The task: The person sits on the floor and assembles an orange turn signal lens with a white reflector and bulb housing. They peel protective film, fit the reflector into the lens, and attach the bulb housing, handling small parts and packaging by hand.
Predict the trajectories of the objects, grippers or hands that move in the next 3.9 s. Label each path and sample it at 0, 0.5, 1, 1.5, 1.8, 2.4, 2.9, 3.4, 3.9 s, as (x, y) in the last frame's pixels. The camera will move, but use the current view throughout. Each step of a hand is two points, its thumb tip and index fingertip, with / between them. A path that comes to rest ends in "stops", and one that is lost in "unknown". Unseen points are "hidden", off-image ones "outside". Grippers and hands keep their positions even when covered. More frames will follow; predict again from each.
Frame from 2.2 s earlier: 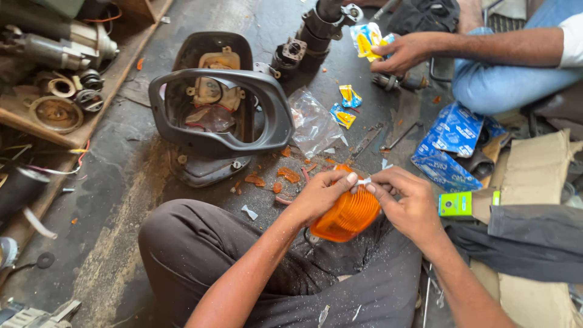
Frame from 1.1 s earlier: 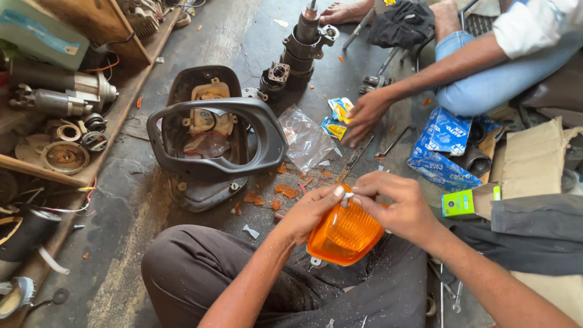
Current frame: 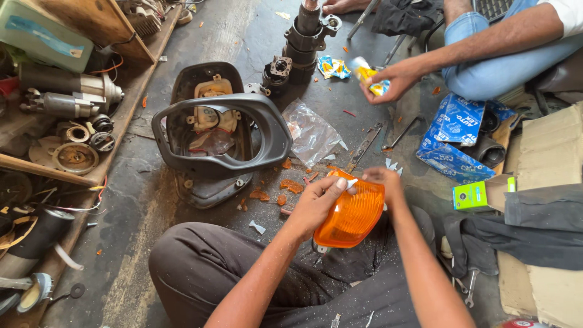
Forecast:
orange turn signal lens with white housing: (351, 211) (348, 198) (349, 191) (339, 179) (349, 183) (353, 195) (355, 197) stops
small white glue tube: (352, 184) (345, 173) (390, 177) (387, 196) (399, 194) (405, 193) (385, 190) (381, 181) (381, 183)
left hand: (343, 181)/(353, 192) (336, 177)/(348, 180) (351, 188)/(340, 158) (323, 169)/(334, 158) (340, 191)/(356, 176) (350, 195)/(341, 160) (358, 200)/(348, 162) (360, 204)/(351, 165) (360, 204)/(352, 165)
right hand: (360, 177)/(361, 170) (397, 179)/(399, 171) (389, 182)/(390, 173) (386, 206)/(386, 189) (402, 202)/(396, 185) (401, 208)/(412, 184) (394, 193)/(390, 183) (389, 184)/(386, 176) (388, 185)/(386, 177)

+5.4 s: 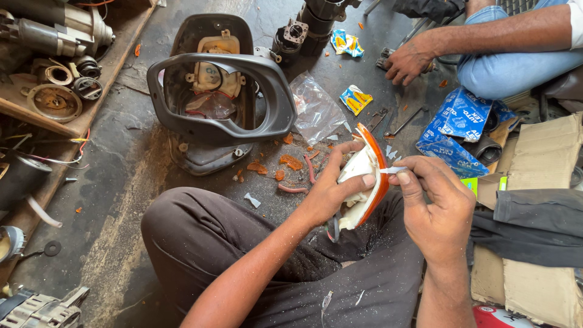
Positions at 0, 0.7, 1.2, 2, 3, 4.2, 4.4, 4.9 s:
orange turn signal lens with white housing: (363, 178) (365, 179) (365, 178) (363, 175) (361, 172) (354, 165) stops
small white glue tube: (394, 170) (393, 178) (391, 181) (388, 187) (381, 192) (374, 193) (369, 193) (367, 195)
left hand: (369, 181)/(361, 145) (370, 181)/(359, 146) (369, 179)/(358, 145) (366, 172)/(355, 144) (364, 168)/(351, 143) (351, 158)/(342, 138) stops
right hand: (402, 169)/(402, 162) (400, 176)/(404, 168) (398, 179)/(400, 169) (394, 184)/(397, 174) (385, 190)/(388, 181) (380, 195)/(382, 186) (377, 193)/(378, 184) (374, 196)/(375, 186)

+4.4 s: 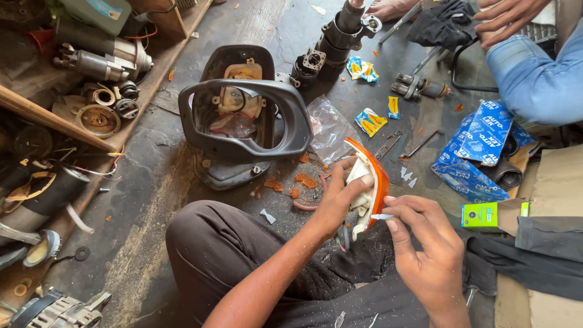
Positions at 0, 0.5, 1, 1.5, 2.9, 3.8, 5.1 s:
orange turn signal lens with white housing: (367, 185) (368, 185) (368, 186) (369, 186) (391, 199) (377, 184) (377, 184)
small white glue tube: (383, 217) (381, 219) (381, 219) (381, 221) (421, 197) (423, 213) (419, 213)
left hand: (365, 179)/(358, 160) (365, 180)/(357, 161) (366, 180)/(358, 162) (367, 180)/(358, 162) (397, 226)/(397, 192) (385, 211)/(405, 196) (383, 213)/(406, 196)
right hand: (391, 218)/(392, 209) (387, 220)/(388, 210) (388, 219)/(388, 211) (387, 221)/(387, 210) (431, 205)/(427, 192) (438, 214)/(429, 205) (427, 216)/(432, 206)

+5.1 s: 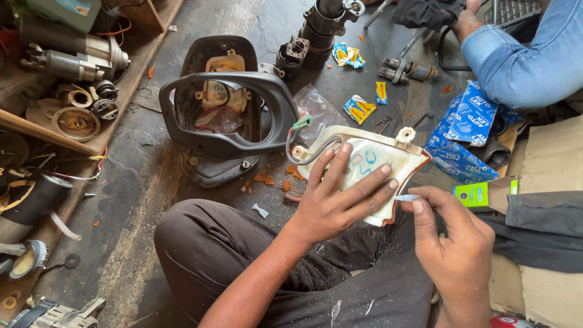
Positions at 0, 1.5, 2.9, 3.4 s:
small white glue tube: (407, 198) (412, 188) (435, 167) (444, 162)
right hand: (415, 200)/(420, 190) (416, 189)/(423, 180) (441, 169)/(444, 164) (451, 164)/(450, 160)

